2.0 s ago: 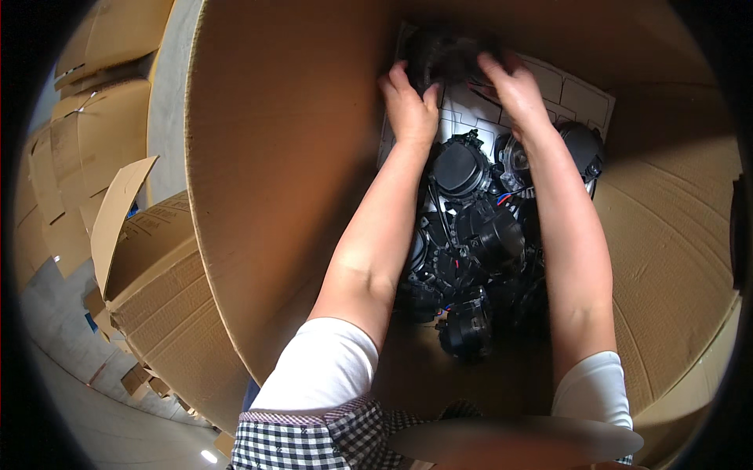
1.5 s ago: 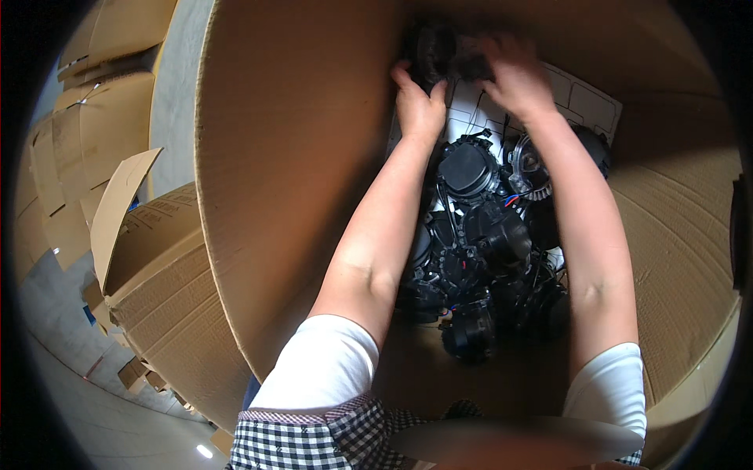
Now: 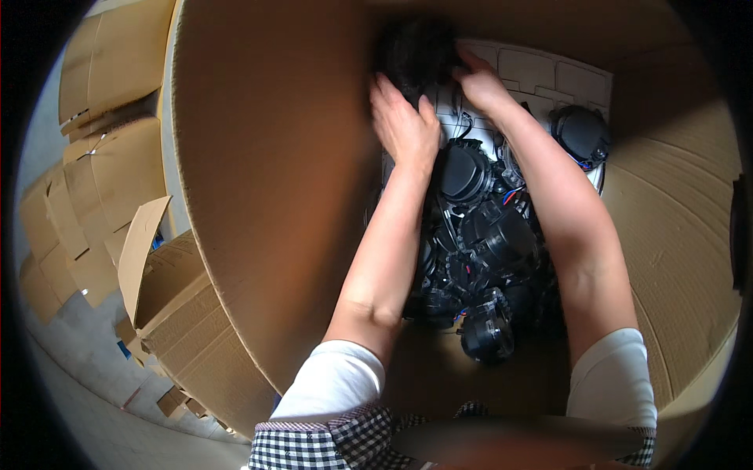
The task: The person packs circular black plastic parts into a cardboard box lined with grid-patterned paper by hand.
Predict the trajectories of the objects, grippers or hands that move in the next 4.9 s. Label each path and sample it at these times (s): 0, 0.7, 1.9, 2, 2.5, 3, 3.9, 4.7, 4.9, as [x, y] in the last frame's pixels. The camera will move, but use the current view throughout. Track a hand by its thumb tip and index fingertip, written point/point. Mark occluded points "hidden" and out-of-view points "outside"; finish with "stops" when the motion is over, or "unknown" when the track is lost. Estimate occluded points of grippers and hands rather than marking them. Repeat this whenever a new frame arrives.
round black lamp with clear lens: [511, 163] [526, 166] [477, 73] [481, 75] [480, 70] [479, 74] hidden hidden hidden
round black lamp with clear lens: [580, 134] [580, 134] [570, 132] [573, 136] [547, 71] [527, 82] [509, 67] hidden hidden
round black lamp with clear lens: hidden hidden [550, 183] [550, 183] [550, 183] [550, 183] [535, 169] [563, 85] [569, 89]
left hand: [422, 95]/[382, 70] [451, 81]/[449, 47] [488, 70]/[476, 31] [490, 69]/[475, 27] [479, 57]/[473, 30] [481, 56]/[474, 30] [525, 84]/[519, 43] [551, 101]/[555, 48] [560, 96]/[561, 39]
right hand: [440, 64]/[453, 41] [519, 162]/[530, 115] [565, 132]/[577, 97] [564, 141]/[580, 102] [555, 48]/[556, 36] [536, 72]/[554, 56] [531, 156]/[542, 127] [565, 133]/[576, 127] [539, 235]/[563, 189]

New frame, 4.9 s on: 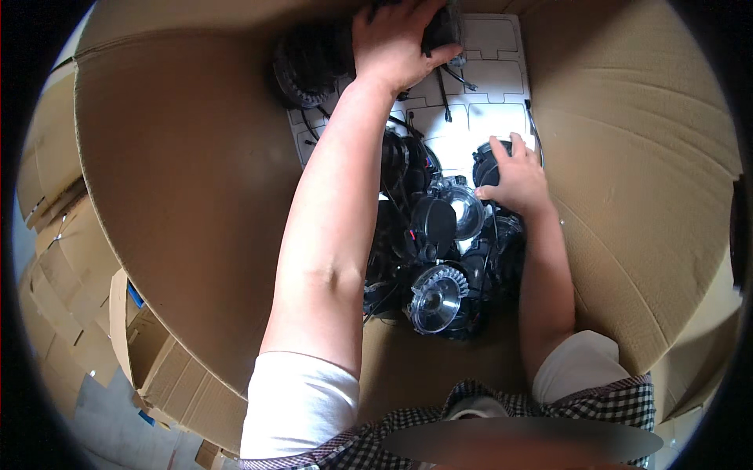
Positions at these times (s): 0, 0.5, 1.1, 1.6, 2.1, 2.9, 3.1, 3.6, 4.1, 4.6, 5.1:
round black lamp with clear lens: [442, 33] [447, 32] [446, 35] [440, 42] [426, 38] [415, 44] [415, 44] hidden hidden hidden hidden
round black lamp with clear lens: [499, 168] [497, 165] [481, 146] [504, 97] [466, 36] [471, 54] [463, 58] [471, 57] [471, 47] [472, 39] [475, 38]
round black lamp with clear lens: [459, 211] [459, 211] [459, 211] [459, 211] [459, 211] [459, 211] [459, 211] [459, 211] [459, 211] [525, 119] [519, 42]
left hand: [457, 46]/outside [458, 65]/[441, 2] [451, 68]/[432, 2] [444, 77]/[430, 10] [456, 75]/[440, 6] [317, 69]/[268, 66] [382, 61]/[320, 27] [481, 74]/[466, 13] [464, 80]/[487, 30] stops
right hand: [484, 191]/[496, 138] [486, 181]/[502, 151] [491, 139]/[491, 104] [538, 86]/[498, 85] [482, 20]/[494, 4] [485, 39]/[520, 32] [474, 39]/[507, 34] [492, 29]/[499, 23] [462, 164]/[474, 152] [539, 114]/[540, 90] [519, 80]/[530, 84]

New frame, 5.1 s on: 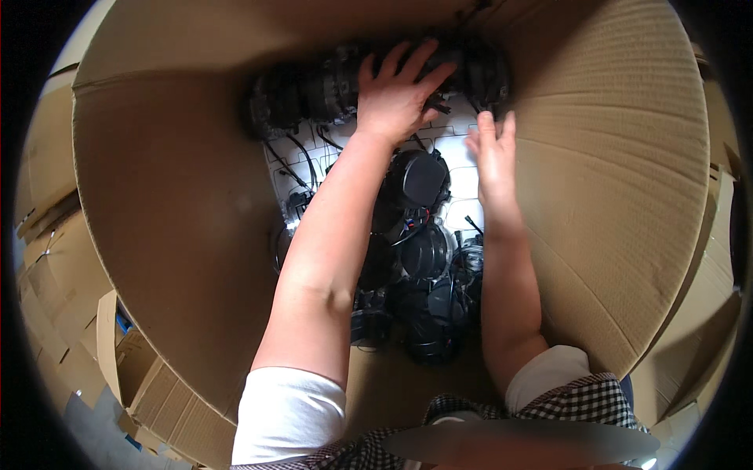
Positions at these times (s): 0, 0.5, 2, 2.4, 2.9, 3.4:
round black lamp with clear lens: [372, 195] [372, 195] [313, 194] [304, 179] [298, 173] [294, 170]
round black lamp with clear lens: hidden hidden [333, 156] [348, 145] [323, 158] [317, 151]
left hand: [431, 110]/[451, 67] [344, 123]/[328, 91] [303, 217]/[308, 180] [297, 204]/[286, 160] [297, 160]/[282, 153] [282, 157]/[274, 149]
right hand: [485, 110]/[499, 112] [441, 155]/[457, 127] [327, 187]/[336, 129] [345, 162]/[350, 121] [325, 197]/[332, 136] [318, 179]/[340, 127]

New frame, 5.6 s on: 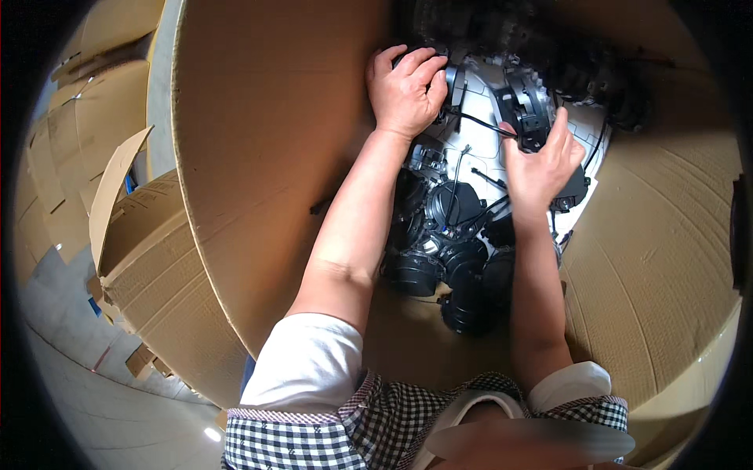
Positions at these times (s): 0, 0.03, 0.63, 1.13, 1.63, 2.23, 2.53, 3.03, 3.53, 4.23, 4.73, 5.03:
round black lamp with clear lens: [568, 184] [568, 184] [568, 184] [568, 184] [561, 171] [534, 162] [518, 174] [521, 110] [526, 116] [527, 117] hidden hidden
round black lamp with clear lens: [526, 107] [522, 97] [493, 93] [485, 100] [497, 98] [490, 96] [489, 96] hidden hidden hidden [478, 100] [478, 100]
round black lamp with clear lens: [510, 220] [510, 220] [510, 220] [510, 220] [510, 220] [510, 220] [510, 220] [510, 220] [508, 194] [560, 127] stops
left hand: [441, 72]/[444, 61] [442, 71]/[445, 60] [484, 106]/[480, 70] [459, 102]/[432, 52] [494, 128]/[492, 71] [496, 127]/[497, 72] [494, 127]/[494, 71] [515, 142]/[518, 62] [514, 136]/[536, 85] [539, 140]/[559, 95] [539, 148]/[558, 104] [532, 141]/[555, 106]
right hand: [502, 133]/[549, 108] [501, 124]/[559, 104] [470, 136]/[478, 115] [481, 138]/[485, 112] [542, 185]/[557, 160] [539, 160]/[542, 149] [512, 159]/[529, 148] [533, 92]/[535, 84] [484, 208]/[519, 166] [543, 152]/[559, 123] [547, 179]/[564, 145] [478, 279]/[488, 245]

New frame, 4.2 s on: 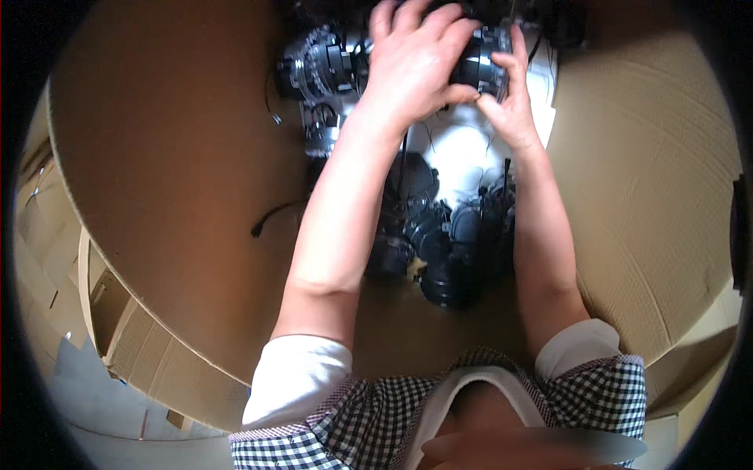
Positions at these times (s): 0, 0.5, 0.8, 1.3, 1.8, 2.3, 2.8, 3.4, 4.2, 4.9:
round black lamp with clear lens: [486, 61] [482, 74] [483, 68] [469, 70] [459, 61] hidden hidden hidden [505, 64] [505, 64]
round black lamp with clear lens: [471, 223] [471, 223] [475, 220] [529, 144] [512, 82] [523, 83] [521, 88] [521, 88] [539, 84] [539, 84]
round black lamp with clear lens: hidden hidden hidden hidden hidden [473, 198] [468, 191] [564, 125] [577, 91] [574, 109]
round black lamp with clear lens: [322, 132] [322, 132] [322, 132] [322, 132] [322, 132] [322, 132] [322, 132] [322, 132] [322, 132] [341, 124]
round black lamp with clear lens: [412, 179] [412, 179] [412, 179] hidden hidden hidden hidden hidden hidden [393, 174]
left hand: [470, 82]/[476, 26] [472, 91]/[481, 36] [465, 86]/[479, 40] [470, 82]/[485, 40] [468, 83]/[494, 44] [514, 89]/[505, 42] [510, 110]/[536, 66] [505, 111]/[532, 67] [436, 119]/[435, 97] [340, 137]/[332, 103]
right hand: [482, 94]/[490, 58] [495, 121]/[504, 80] [452, 244]/[454, 207] [560, 145]/[552, 89] [525, 79]/[556, 76] [559, 57]/[534, 61] [467, 167]/[500, 151] [563, 112]/[599, 99] [568, 68]/[579, 54] [398, 190]/[412, 132]

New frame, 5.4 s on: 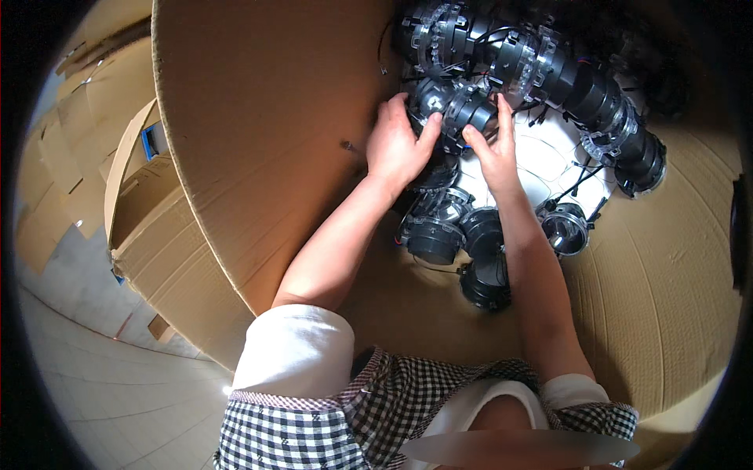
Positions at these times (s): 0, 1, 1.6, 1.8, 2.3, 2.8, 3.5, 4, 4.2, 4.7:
round black lamp with clear lens: [432, 105] [416, 103] [414, 101] [412, 99] [403, 111] stops
round black lamp with clear lens: [471, 114] [453, 106] [460, 104] [464, 99] hidden hidden [444, 110] stops
round black lamp with clear lens: [435, 172] [435, 172] [463, 149] [472, 151] [484, 138] [471, 133] hidden hidden hidden hidden
round black lamp with clear lens: [562, 230] [562, 230] [562, 230] [562, 230] [554, 226] [515, 145] [508, 168] [509, 165] [518, 164] [523, 166]
round black lamp with clear lens: [487, 284] [487, 284] [487, 284] [487, 284] [487, 284] [487, 284] [497, 285] [496, 274] [514, 269] [567, 189]
left hand: [437, 118]/[403, 95] [451, 121]/[436, 81] [455, 114]/[441, 80] [468, 119]/[450, 85] [500, 154]/[501, 105] [523, 150]/[509, 103] [538, 164]/[551, 127] [536, 167]/[547, 122] [546, 159]/[557, 118] [548, 157]/[551, 120]
right hand: [463, 131]/[497, 96] [463, 128]/[485, 107] [503, 146]/[475, 127] [520, 132]/[509, 111] [570, 202]/[596, 186] [509, 177]/[543, 148] [534, 277]/[535, 235] [503, 267]/[507, 238] [539, 276]/[537, 243] [566, 171]/[551, 165]

